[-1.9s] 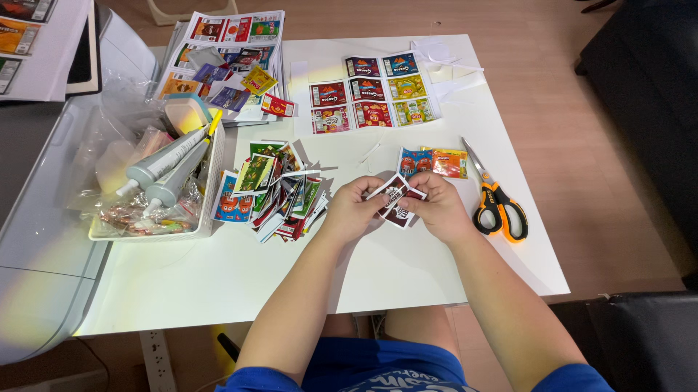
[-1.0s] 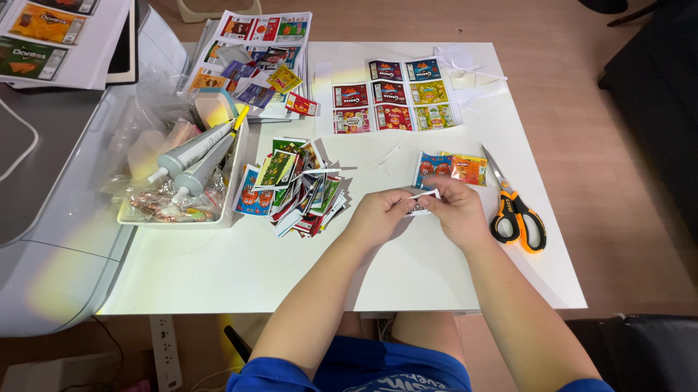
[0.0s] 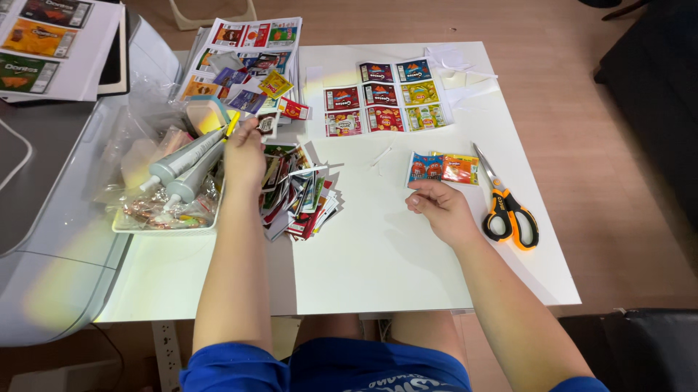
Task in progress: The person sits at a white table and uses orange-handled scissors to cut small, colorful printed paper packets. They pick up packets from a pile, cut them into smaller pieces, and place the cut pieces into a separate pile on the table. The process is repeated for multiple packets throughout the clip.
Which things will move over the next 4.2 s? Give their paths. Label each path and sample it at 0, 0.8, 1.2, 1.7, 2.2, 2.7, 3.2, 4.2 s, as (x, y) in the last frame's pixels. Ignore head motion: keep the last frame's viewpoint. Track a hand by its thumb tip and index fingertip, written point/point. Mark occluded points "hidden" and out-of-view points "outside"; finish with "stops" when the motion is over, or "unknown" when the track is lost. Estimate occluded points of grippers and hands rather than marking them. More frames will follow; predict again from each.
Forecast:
brown and white paper packet: (265, 124) (260, 145) stops
green and yellow paper packet: (269, 171) hidden hidden (285, 167) (403, 189) (434, 179) (429, 185) (426, 185)
green and yellow paper packet: hidden hidden hidden (281, 212) (266, 274) (266, 274) (269, 276) (345, 181)
left hand: (254, 137)/(258, 125) (278, 179)/(250, 150) (288, 190)/(268, 162) (269, 156)/(272, 150) (385, 191)/(377, 183) (387, 221)/(394, 201) (277, 279)/(262, 256) (337, 181)/(325, 151)
right hand: (412, 201)/(410, 187) (412, 200)/(409, 188) (411, 200)/(409, 189) (410, 201)/(408, 189) (413, 197)/(416, 177) (447, 180)/(454, 176) (438, 182)/(442, 181) (427, 186)/(430, 183)

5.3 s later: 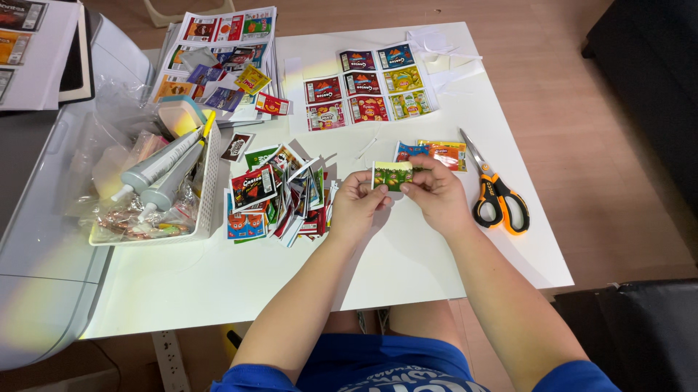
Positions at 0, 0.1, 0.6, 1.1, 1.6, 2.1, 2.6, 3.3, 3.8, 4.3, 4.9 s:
green and yellow paper packet: (393, 176) (396, 174) (414, 169) stops
red and black paper packet: (253, 187) (253, 187) (253, 187) (253, 187) (255, 183) (271, 162) (384, 181) (393, 183) (375, 165) (373, 165) (361, 157)
orange and black scissors: (490, 181) (490, 181) (490, 181) (490, 181) (490, 181) (490, 181) (490, 181) (490, 181) (487, 179) (475, 165) (408, 146)
left hand: (387, 187)/(379, 177) (387, 187)/(381, 178) (386, 194)/(385, 184) (309, 160)/(311, 157) (266, 183)/(230, 164) (251, 150)/(235, 142) (366, 175)/(359, 170) (372, 192)/(382, 174) (368, 184)/(366, 159) (367, 183)/(364, 159) (360, 177)/(356, 152)
right hand: (399, 188)/(409, 162) (403, 184)/(418, 153) (423, 176)/(434, 159) (425, 176)/(438, 164) (427, 174)/(436, 163) (421, 174)/(425, 169) (398, 194)/(408, 164) (429, 168)/(437, 157) (497, 208)/(502, 189) (487, 182)/(498, 158) (395, 179)/(404, 153)

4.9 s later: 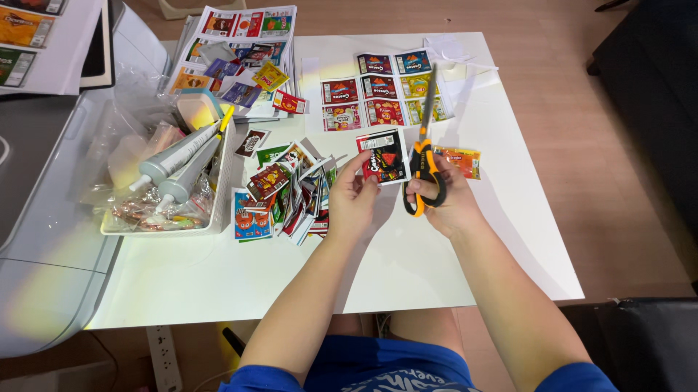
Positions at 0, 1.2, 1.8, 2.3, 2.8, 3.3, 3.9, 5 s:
red and black paper packet: (382, 158) (361, 136) (366, 140) stops
orange and black scissors: (423, 150) (396, 202) stops
left hand: (371, 179)/(369, 153) (368, 156)/(352, 125) (376, 160)/(360, 129) stops
right hand: (407, 183)/(416, 158) (394, 222)/(386, 213) (397, 229)/(386, 208) (394, 226)/(389, 208) (396, 226)/(387, 210) (394, 225)/(389, 210) (389, 227)/(391, 209) (388, 233)/(392, 211)

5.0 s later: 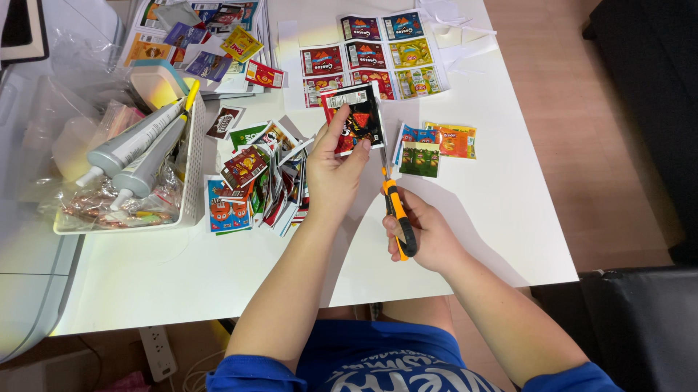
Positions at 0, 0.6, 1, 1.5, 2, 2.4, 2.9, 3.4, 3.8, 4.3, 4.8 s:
red and black paper packet: (353, 119) (354, 119) (367, 126) (373, 132) (372, 132) (371, 131) (368, 132) (395, 174) (405, 205) stops
orange and black scissors: (389, 186) (389, 186) (395, 181) (399, 178) (399, 179) (399, 177) (430, 160) (490, 153) (479, 160) stops
left hand: (363, 143)/(342, 107) (364, 142)/(342, 108) (376, 151)/(356, 114) (384, 159)/(368, 120) (383, 159)/(366, 120) (381, 156)/(365, 120) (358, 157)/(362, 121) (373, 175)/(373, 130) (384, 191)/(396, 171) (383, 198)/(384, 194) (385, 198)/(384, 195)
right hand: (379, 220)/(382, 194) (379, 219)/(383, 195) (387, 214)/(384, 191) (385, 210)/(386, 188) (386, 209)/(386, 189) (385, 208)/(384, 191) (416, 188)/(414, 171) (481, 182)/(495, 152) (477, 190)/(485, 162) (435, 166)/(430, 148) (390, 162)/(394, 157)

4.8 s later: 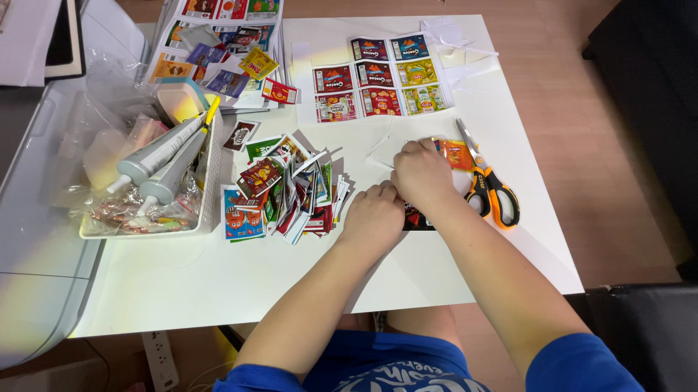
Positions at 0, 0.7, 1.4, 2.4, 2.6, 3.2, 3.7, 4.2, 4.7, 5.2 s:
dark red paper packet with yellow chips: (260, 176) (260, 176) (262, 168) (335, 148) (372, 167) (374, 172) (392, 177) (399, 182) (404, 190) (396, 209)
dark red paper packet with yellow chips: hidden hidden hidden (351, 188) (384, 203) (402, 202) (428, 170) (420, 172) (409, 177) (405, 192)
dark brown paper packets: hidden hidden hidden (369, 158) (405, 180) (421, 177) (449, 148) (446, 152) (442, 156) (464, 144)
orange paper packet: hidden hidden hidden (375, 180) (406, 203) (425, 200) (449, 179) (438, 177) (432, 180) (438, 164)
left hand: (395, 208)/(394, 206) (333, 151)/(332, 144) (271, 176)/(238, 156) (347, 155)/(339, 145) (381, 173)/(375, 160) (371, 175)/(377, 161) (384, 182)/(378, 163) (391, 183)/(395, 178) (393, 191)/(392, 199) (391, 200)/(392, 175)
right hand: (399, 174)/(403, 170) (413, 157)/(412, 146) (432, 174)/(429, 164) (427, 176)/(421, 169) (420, 184)/(421, 168) (415, 185)/(425, 153) (455, 158)/(466, 145) (451, 162)/(464, 153) (444, 163)/(454, 153) (465, 156)/(478, 149)

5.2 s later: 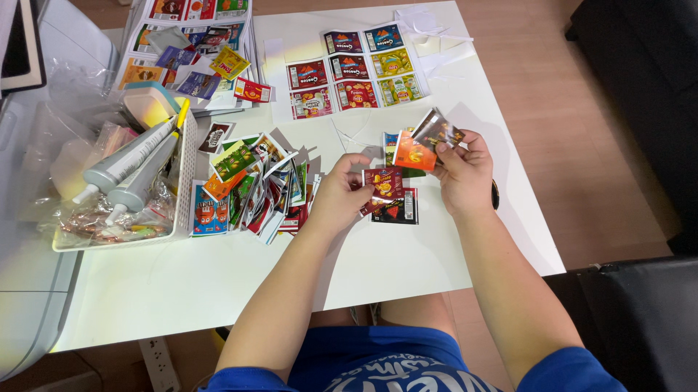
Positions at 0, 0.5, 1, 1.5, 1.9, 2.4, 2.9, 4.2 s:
dark brown paper packets: (438, 131) (403, 158) (431, 135) (401, 157) (431, 134) (400, 163) (384, 176) (399, 207)
orange paper packet: (414, 152) (391, 184) (384, 190) (387, 194) (383, 196) (383, 194) (384, 199) (402, 228)
left hand: (369, 191)/(368, 167) (372, 179)/(371, 184) (370, 185)/(368, 176) (377, 172)/(382, 177) (370, 184)/(371, 187) (368, 183)/(371, 184) (369, 183)/(366, 170) (388, 220)/(403, 177)
right hand: (440, 143)/(453, 135) (408, 166)/(417, 152) (431, 144)/(435, 144) (406, 166)/(408, 173) (433, 147)/(431, 153) (408, 165)/(420, 168) (394, 187)/(396, 153) (406, 224)/(403, 201)

